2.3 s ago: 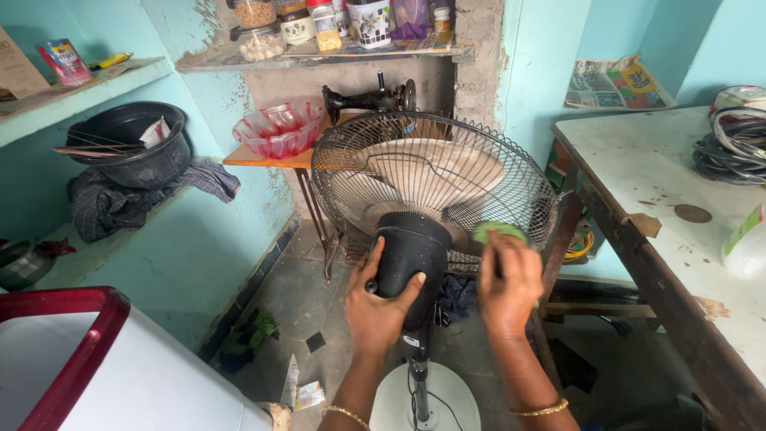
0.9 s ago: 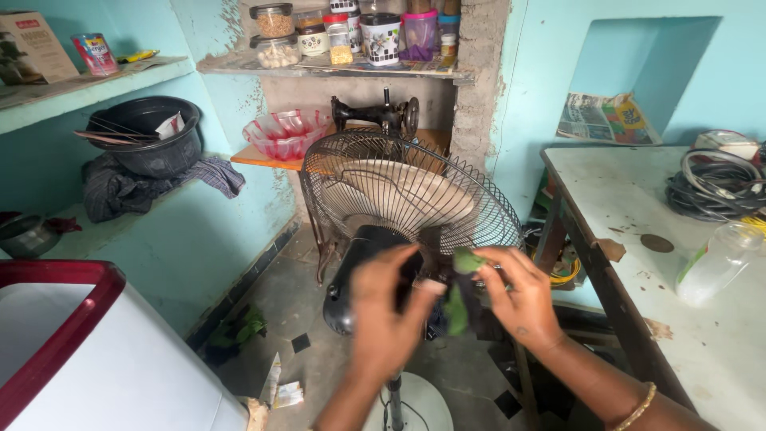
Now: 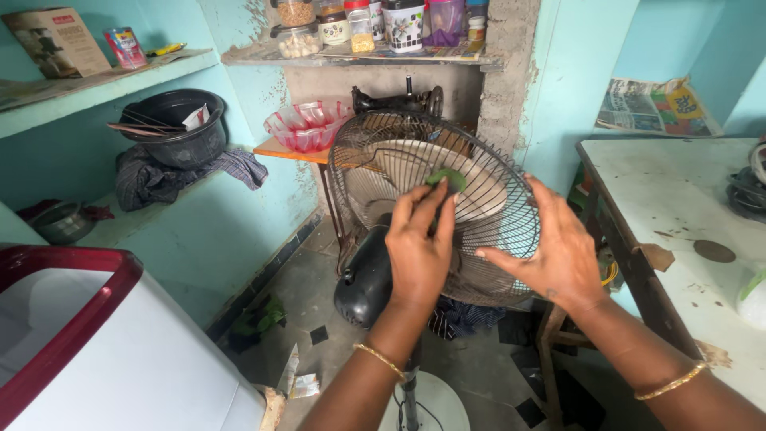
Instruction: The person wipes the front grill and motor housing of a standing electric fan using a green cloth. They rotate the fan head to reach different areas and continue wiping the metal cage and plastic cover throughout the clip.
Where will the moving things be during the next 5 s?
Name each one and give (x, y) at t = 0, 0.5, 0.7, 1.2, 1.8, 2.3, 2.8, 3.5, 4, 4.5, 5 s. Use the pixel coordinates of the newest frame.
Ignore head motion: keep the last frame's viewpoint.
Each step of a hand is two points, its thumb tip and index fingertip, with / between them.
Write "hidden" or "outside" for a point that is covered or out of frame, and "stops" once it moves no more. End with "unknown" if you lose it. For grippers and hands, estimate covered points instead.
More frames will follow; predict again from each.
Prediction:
green and dark cloth: (445, 187) (464, 203) (445, 219) (453, 200) (458, 207) (466, 218) (455, 209) (431, 249) (461, 244) (471, 220) (465, 213)
left hand: (451, 202)/(442, 181) (471, 227)/(468, 203) (452, 231)/(448, 214) (451, 229)/(460, 192) (464, 218)/(465, 191) (467, 211)/(464, 192) (459, 204)/(452, 191) (434, 238)/(432, 229) (459, 228)/(453, 220) (476, 219)/(466, 206) (470, 220)/(460, 206)

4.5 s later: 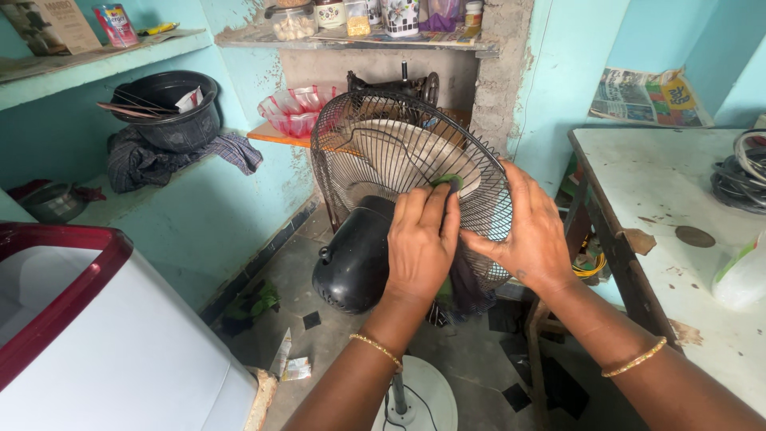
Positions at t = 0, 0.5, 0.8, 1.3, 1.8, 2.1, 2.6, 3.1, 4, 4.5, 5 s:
green and dark cloth: (450, 198) (445, 191) (438, 197) (441, 198) (433, 199) (442, 194) (441, 195) (418, 215) (427, 210) (447, 206) (447, 221)
left hand: (455, 196)/(445, 184) (450, 199)/(440, 184) (444, 201)/(434, 193) (448, 197)/(437, 193) (441, 198)/(429, 198) (444, 199)/(434, 194) (446, 206)/(438, 194) (422, 217)/(414, 210) (425, 213)/(419, 205) (451, 202)/(445, 194) (443, 205)/(434, 199)

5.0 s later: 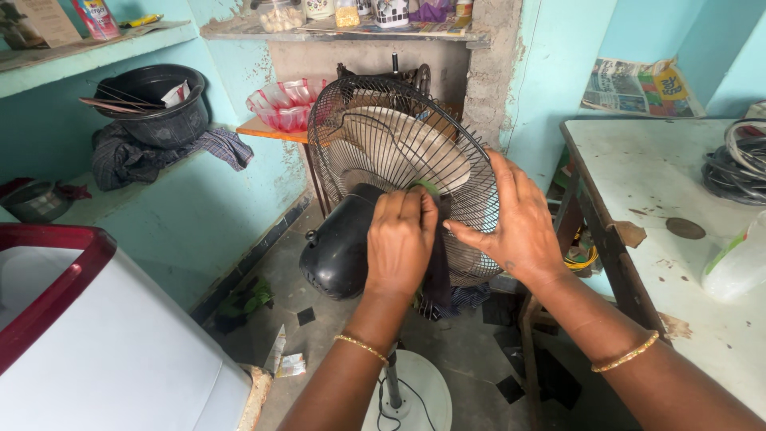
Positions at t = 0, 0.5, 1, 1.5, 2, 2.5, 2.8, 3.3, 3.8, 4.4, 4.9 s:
green and dark cloth: (432, 215) (420, 223) (432, 220) (415, 218) (471, 172) (475, 162) (450, 200) (462, 178) (471, 158) (449, 220) (482, 167)
left hand: (428, 199)/(418, 193) (416, 204)/(412, 198) (427, 201)/(420, 192) (419, 207)/(408, 201) (468, 185)/(469, 165) (476, 170)/(465, 169) (455, 194)/(446, 182) (469, 183)/(463, 172) (477, 172)/(468, 172) (446, 203)/(440, 191) (481, 187)/(482, 175)
right hand: (447, 225)/(494, 148) (450, 225)/(499, 146) (447, 226)/(493, 149) (447, 228)/(493, 147) (462, 232)/(491, 149) (470, 232)/(489, 149) (462, 234)/(489, 149) (466, 237)/(492, 149) (477, 228)/(489, 150) (462, 237)/(490, 149) (474, 223)/(494, 146)

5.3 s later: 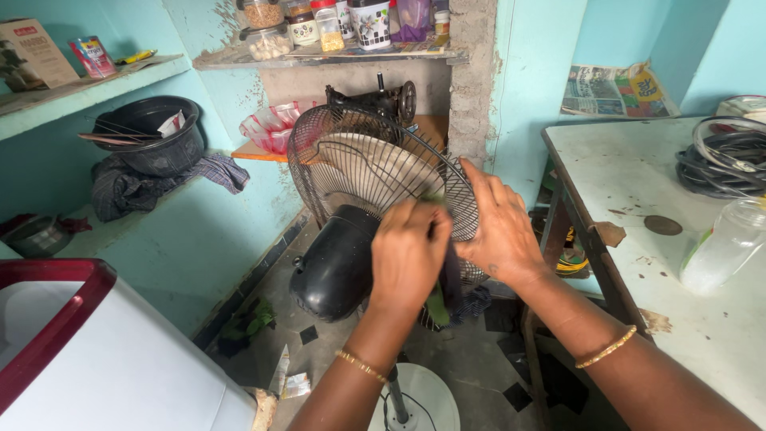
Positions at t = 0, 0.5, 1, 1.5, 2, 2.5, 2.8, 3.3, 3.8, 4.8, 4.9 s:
green and dark cloth: (444, 233) (453, 191) (455, 204) (435, 244) (461, 231) (453, 236) (439, 245) (462, 222) (447, 245) (469, 230) (471, 218)
left hand: (442, 217)/(434, 217) (459, 200)/(454, 193) (457, 195)/(448, 191) (428, 221)/(424, 210) (464, 205)/(459, 193) (450, 213)/(443, 209) (432, 224)/(427, 213) (465, 200)/(456, 198) (437, 221)/(430, 209) (461, 222)/(465, 197) (462, 219)/(463, 198)
right hand: (463, 244)/(468, 160) (451, 244)/(470, 160) (471, 238)/(464, 161) (446, 248)/(469, 160) (470, 237)/(467, 160) (470, 239)/(463, 161) (445, 250)/(467, 161) (477, 233)/(463, 161) (465, 242)/(462, 160) (483, 227)/(467, 162) (480, 227)/(466, 162)

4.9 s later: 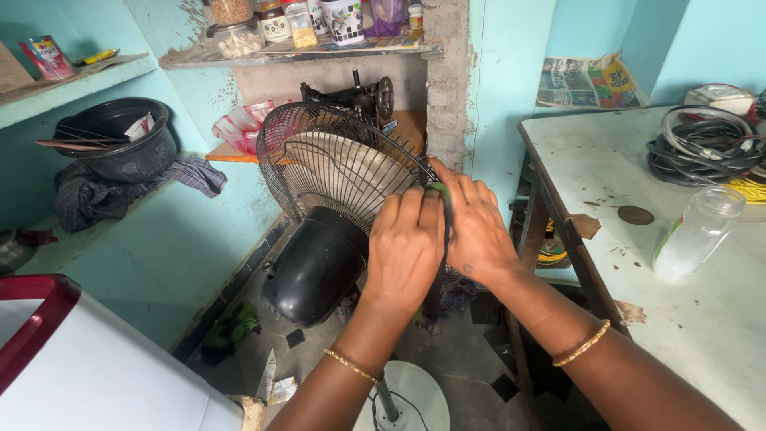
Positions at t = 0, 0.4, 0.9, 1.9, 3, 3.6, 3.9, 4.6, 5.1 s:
green and dark cloth: (442, 215) (429, 238) (421, 254) (421, 252) (416, 247) (431, 220) (443, 253) (450, 284) (411, 262)
left hand: (432, 216)/(433, 195) (423, 224)/(416, 209) (407, 228)/(400, 217) (407, 226)/(403, 215) (413, 251)/(414, 231) (438, 238)/(445, 212) (434, 240)/(440, 207) (450, 215)/(442, 205) (406, 237)/(403, 225)
right hand: (453, 223)/(435, 158) (449, 224)/(431, 159) (457, 231)/(435, 157) (436, 229)/(435, 157) (447, 195)/(441, 177) (464, 181)/(439, 171) (451, 192)/(436, 175) stops

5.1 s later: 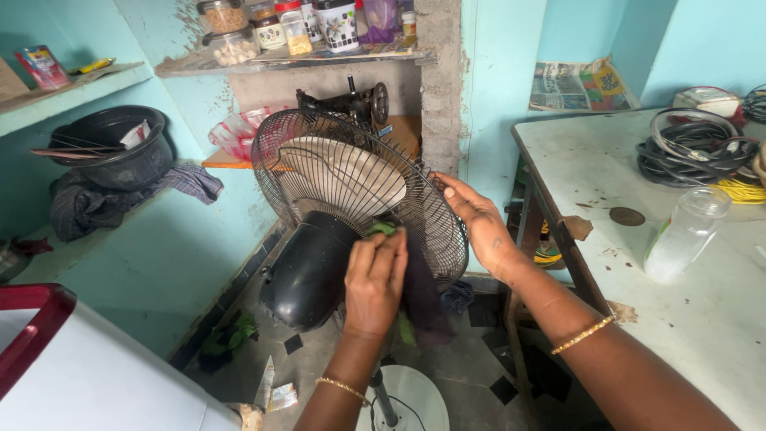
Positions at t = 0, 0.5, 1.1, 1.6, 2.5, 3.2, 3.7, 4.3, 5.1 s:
green and dark cloth: (407, 263) (442, 236) (407, 242) (401, 242) (420, 235) (415, 247) (366, 200) (373, 234) (358, 222)
left hand: (402, 238)/(398, 227) (440, 211)/(438, 193) (407, 229)/(399, 218) (416, 251)/(411, 244) (430, 254)/(435, 233) (415, 264)/(423, 238) (383, 228)/(378, 206) (382, 244)/(379, 225) (371, 239)/(363, 211)

